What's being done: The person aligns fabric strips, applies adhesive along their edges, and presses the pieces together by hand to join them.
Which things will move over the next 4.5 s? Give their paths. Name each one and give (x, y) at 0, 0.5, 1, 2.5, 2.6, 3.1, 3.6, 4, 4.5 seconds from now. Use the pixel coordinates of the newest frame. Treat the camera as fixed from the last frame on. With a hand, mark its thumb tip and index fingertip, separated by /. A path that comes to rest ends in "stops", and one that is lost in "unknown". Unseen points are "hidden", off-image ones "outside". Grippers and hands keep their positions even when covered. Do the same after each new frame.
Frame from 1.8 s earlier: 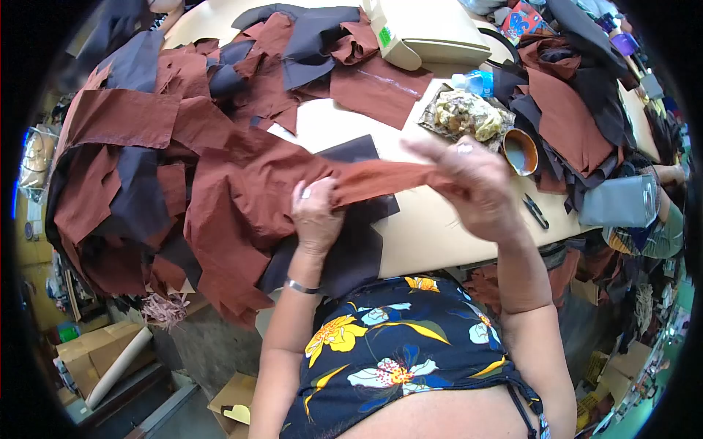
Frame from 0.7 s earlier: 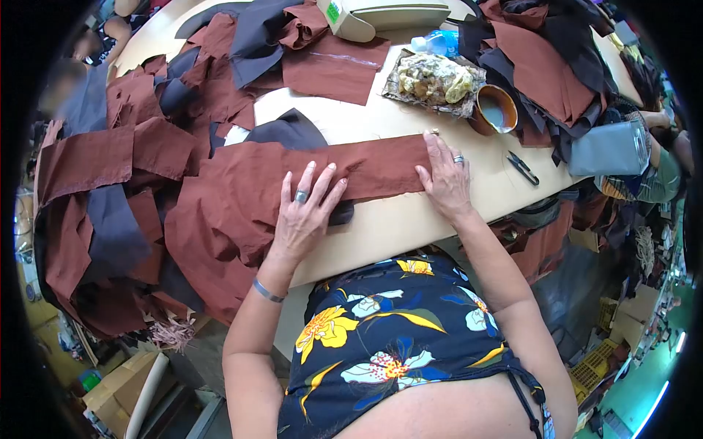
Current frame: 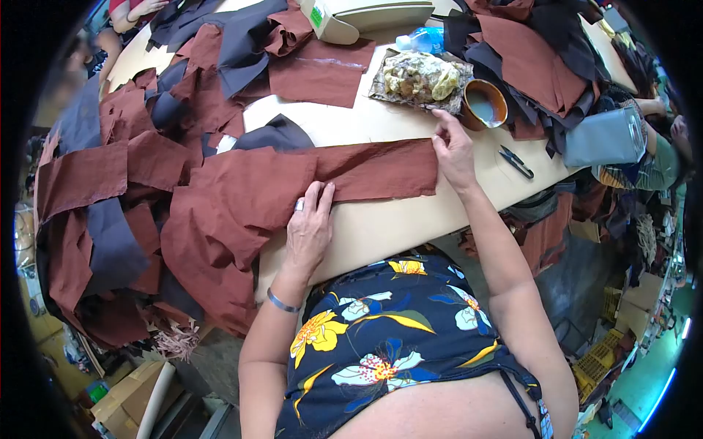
rust-red fabric piece with strips and dark panels: (255, 203) (266, 198) (263, 203) (264, 194) (261, 203) (268, 203) stops
left hand: (327, 211)/(330, 183) (325, 210)/(332, 183) (326, 219)/(332, 204) (322, 222)/(336, 202) (327, 223)/(339, 202) (343, 221)/(359, 200) stops
right hand: (436, 138)/(434, 111) (520, 210)/(526, 191) (466, 216)/(464, 192) (445, 157)/(428, 136) (481, 137)/(482, 108) (494, 131)/(495, 106) (453, 196)/(444, 167) (447, 188)/(447, 162) (436, 196)/(433, 169)

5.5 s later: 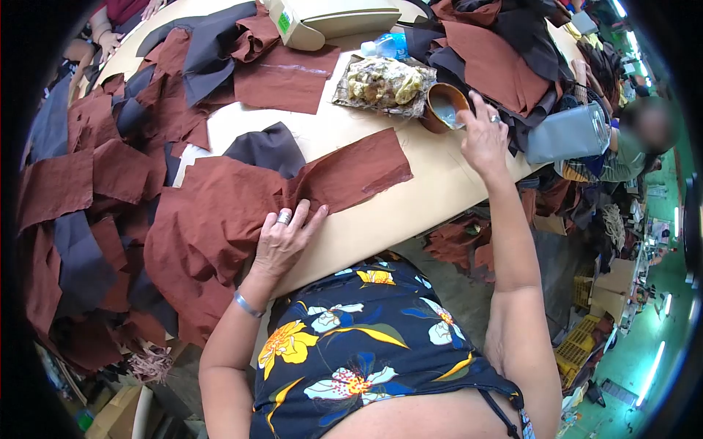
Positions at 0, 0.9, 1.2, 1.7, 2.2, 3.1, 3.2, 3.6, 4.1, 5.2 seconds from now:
rust-red fabric piece with strips and dark panels: (233, 214) (230, 211) (228, 213) (226, 210) (223, 217) (221, 217) (221, 217) (220, 217) (220, 218) (244, 234)
left hand: (304, 227)/(322, 204) (305, 228)/(320, 206) (304, 229)/(319, 206) (300, 232)/(314, 209) (302, 233)/(313, 212) (294, 238)/(295, 229) (294, 239)/(294, 232) (294, 237)/(295, 226) (292, 235)/(295, 226) (329, 239)/(324, 214)
right hand: (470, 134)/(462, 116) (385, 209)/(383, 184) (383, 214)/(378, 185) (384, 198)/(372, 172) (355, 178)/(346, 150) (345, 229)/(332, 200) (339, 233)/(324, 204) (321, 241)/(305, 214) (329, 234)/(311, 215) (181, 246)/(138, 233)

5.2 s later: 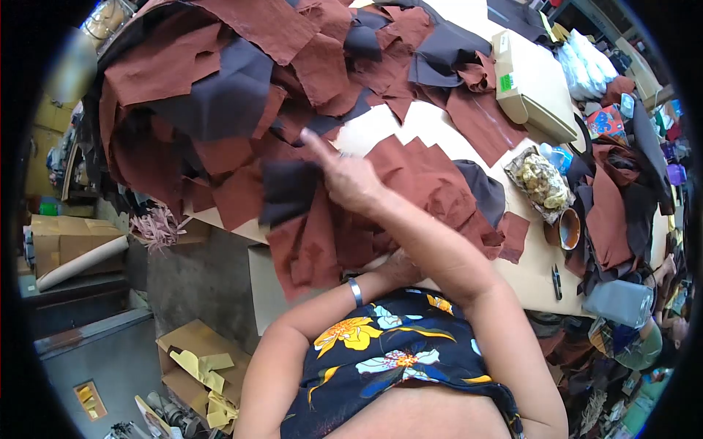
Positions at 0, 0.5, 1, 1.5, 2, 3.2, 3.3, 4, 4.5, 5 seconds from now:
rust-red fabric piece with strips and dark panels: (390, 209) (463, 136) (403, 179) (437, 168) (435, 191) (420, 191) (420, 191) (415, 194) (424, 183) (431, 186)
left hand: (434, 262)/(448, 242) (323, 119)/(333, 112) (430, 270)/(452, 254) (387, 197)/(415, 186) (353, 237)/(369, 228) (424, 220)/(459, 217) (421, 220)/(448, 208) (428, 263)/(447, 254) (454, 258)/(470, 246) (430, 219)/(454, 213)
right hand: (331, 172)/(309, 128) (529, 151)/(580, 117) (484, 265)/(509, 230) (521, 237)/(537, 207) (512, 242)/(530, 210) (513, 237)/(520, 210) (516, 240)/(522, 213) (506, 251)/(508, 228) (500, 251)/(502, 227) (515, 241)/(516, 220)

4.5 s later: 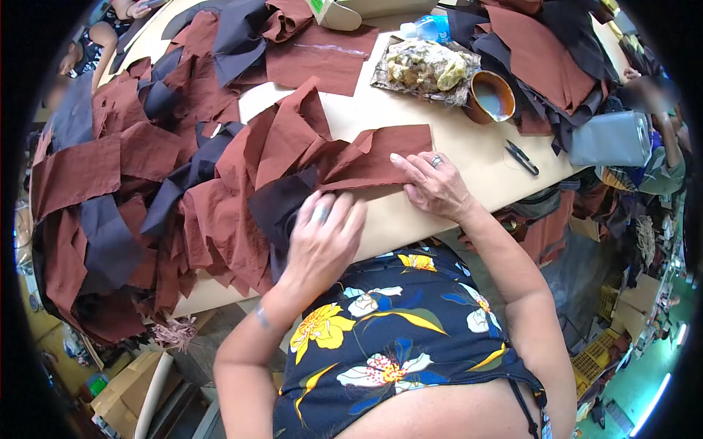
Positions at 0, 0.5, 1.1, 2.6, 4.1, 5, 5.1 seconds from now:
rust-red fabric piece with strips and dark panels: (269, 181) (284, 174) (303, 172) (312, 173) (305, 175) (294, 178) (294, 179)
left hand: (353, 227)/(358, 207) (315, 199)/(333, 175) (336, 202)/(355, 180) (347, 204)/(366, 182) (346, 211)/(359, 194) (332, 214)/(345, 199) (332, 215)/(342, 201)
right hand: (416, 175)/(393, 153) (425, 154)/(406, 134) (493, 136)/(492, 104) (442, 197)/(437, 167) (515, 133)/(506, 114) (411, 205)/(407, 173) (410, 203)/(398, 171)

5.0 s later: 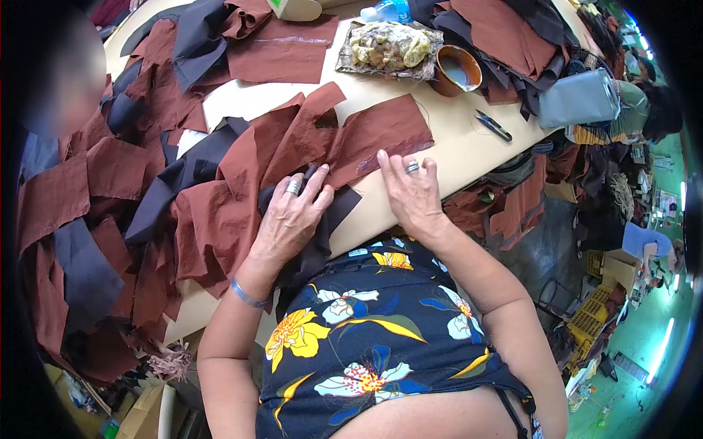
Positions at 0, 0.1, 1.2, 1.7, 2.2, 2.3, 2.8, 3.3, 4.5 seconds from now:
rust-red fabric piece with strips and dark panels: (269, 170) (268, 171) (268, 167) (266, 171) (289, 160) (288, 154) (299, 146) (296, 155) hidden
black thread snips: (493, 125) (493, 125) (493, 125) (493, 125) (493, 125) (497, 130) (474, 133) (470, 128) (491, 132)
left hand: (313, 203)/(325, 185) (313, 204)/(321, 187) (311, 207)/(311, 195) (312, 207)/(308, 204) (412, 132)/(414, 125) (420, 119)/(421, 108) (424, 106)/(417, 105) (427, 101)/(420, 104) unknown
right hand: (392, 183)/(383, 152) (390, 182)/(374, 151) (347, 204)/(330, 186) (453, 148)/(441, 130) (494, 143)/(493, 109) (498, 147)/(495, 110) (459, 142)/(463, 107) (455, 136)/(464, 96) (463, 132)/(473, 106)

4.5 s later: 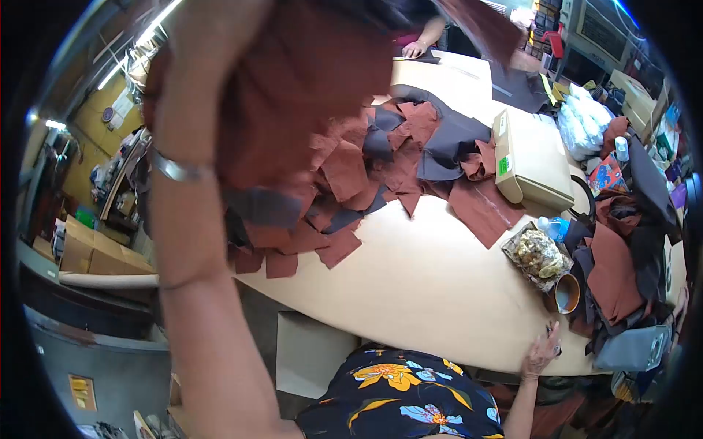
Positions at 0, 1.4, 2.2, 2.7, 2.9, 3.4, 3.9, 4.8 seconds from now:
dark navy fabric piece with rust-red panels: (643, 176) (643, 176) (659, 163) (672, 184) (615, 212) (427, 248) (430, 271) (415, 226)
right hand: (540, 338)/(557, 324) (631, 281)/(652, 270) unknown

